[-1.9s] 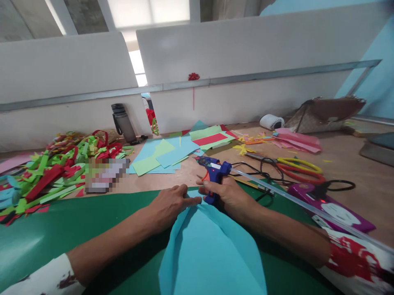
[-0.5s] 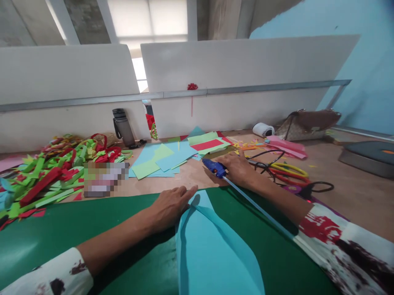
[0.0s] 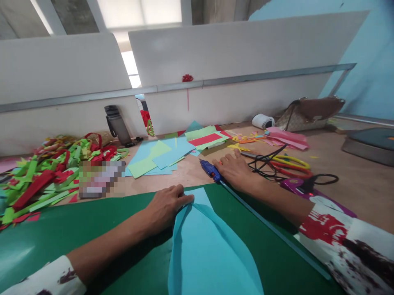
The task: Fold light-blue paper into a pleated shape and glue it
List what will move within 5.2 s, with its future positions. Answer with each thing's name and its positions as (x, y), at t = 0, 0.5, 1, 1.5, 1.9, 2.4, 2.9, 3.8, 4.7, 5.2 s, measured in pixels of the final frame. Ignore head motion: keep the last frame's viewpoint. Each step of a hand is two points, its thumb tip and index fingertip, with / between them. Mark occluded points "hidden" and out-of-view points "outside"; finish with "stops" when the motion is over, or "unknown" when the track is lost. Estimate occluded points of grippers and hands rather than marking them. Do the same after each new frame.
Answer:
light-blue folded paper: (209, 246) (208, 245) (209, 249) (209, 250) (210, 248) (211, 248) (190, 252) (186, 254) (188, 237) (207, 234)
left hand: (186, 205)/(193, 200) (187, 205)/(187, 204) (186, 205)/(185, 204) (177, 209)/(190, 205) (171, 212)/(178, 224) (165, 195)/(167, 187) (174, 198)/(176, 184) (174, 204)/(178, 189) (184, 192)/(187, 192) (186, 185)/(191, 185)
right hand: (223, 166)/(215, 162) (199, 204)/(195, 202) (196, 201)/(192, 197) (200, 207)/(190, 203) (203, 194)/(200, 198) (203, 192)/(196, 184) (202, 192)/(201, 195) (198, 212)/(199, 206) (187, 177)/(186, 171) (188, 188)/(187, 151)

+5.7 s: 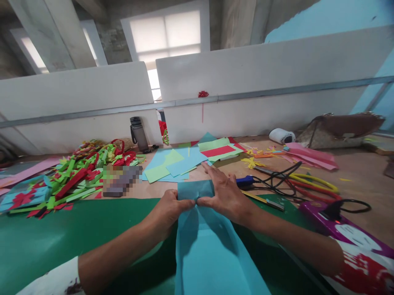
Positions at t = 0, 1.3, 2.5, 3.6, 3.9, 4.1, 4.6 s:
light-blue folded paper: (209, 244) (201, 232) (213, 245) (213, 245) (213, 244) (210, 247) (197, 243)
left hand: (203, 204)/(202, 196) (138, 162)/(136, 158) (205, 203)/(201, 195) (198, 209)/(200, 203) (197, 206)/(199, 201) (198, 205)/(198, 203) (192, 217)/(190, 209)
right hand: (199, 200)/(199, 163) (204, 197)/(207, 178) (199, 203)/(203, 202) (206, 204)/(208, 208) (207, 201)/(215, 207) (207, 203)/(217, 205) (212, 221)/(214, 215)

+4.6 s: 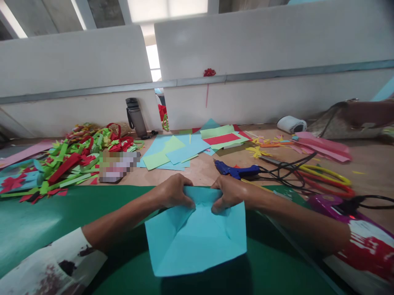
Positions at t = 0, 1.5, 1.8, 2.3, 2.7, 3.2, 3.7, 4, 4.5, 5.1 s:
light-blue folded paper: (198, 234) (207, 245) (207, 250) (212, 258) (208, 260) (213, 260) (209, 260) (196, 246) (210, 234) (212, 215)
left hand: (193, 208)/(191, 199) (188, 203)/(197, 209) (188, 204)/(199, 211) (182, 226)/(199, 219) (188, 225)/(197, 221) (188, 224)/(197, 220) (190, 215)/(198, 213) (196, 198)/(196, 199) (198, 187)/(202, 192) (187, 180)/(202, 164)
right hand: (214, 212)/(216, 206) (216, 204)/(208, 205) (220, 219)/(206, 214) (220, 234)/(205, 219) (214, 218)/(206, 220) (204, 209)/(208, 210) (206, 212)/(207, 212) (207, 196)/(205, 195) (206, 181)/(220, 192) (210, 170)/(216, 180)

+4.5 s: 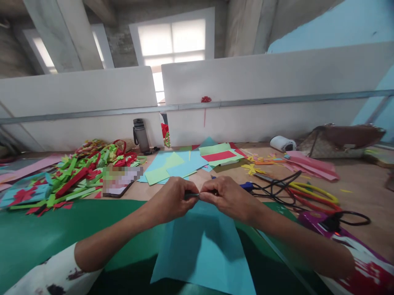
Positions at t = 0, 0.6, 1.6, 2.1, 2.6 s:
light-blue folded paper: (203, 244) (206, 227) (199, 257) (207, 265) hidden
left hand: (194, 201)/(197, 205) (185, 194)/(198, 180) (185, 214)/(187, 213) unknown
right hand: (201, 195)/(212, 206) (205, 185)/(210, 195) (203, 213)/(207, 220) (207, 214)/(203, 218) (202, 199)/(203, 201)

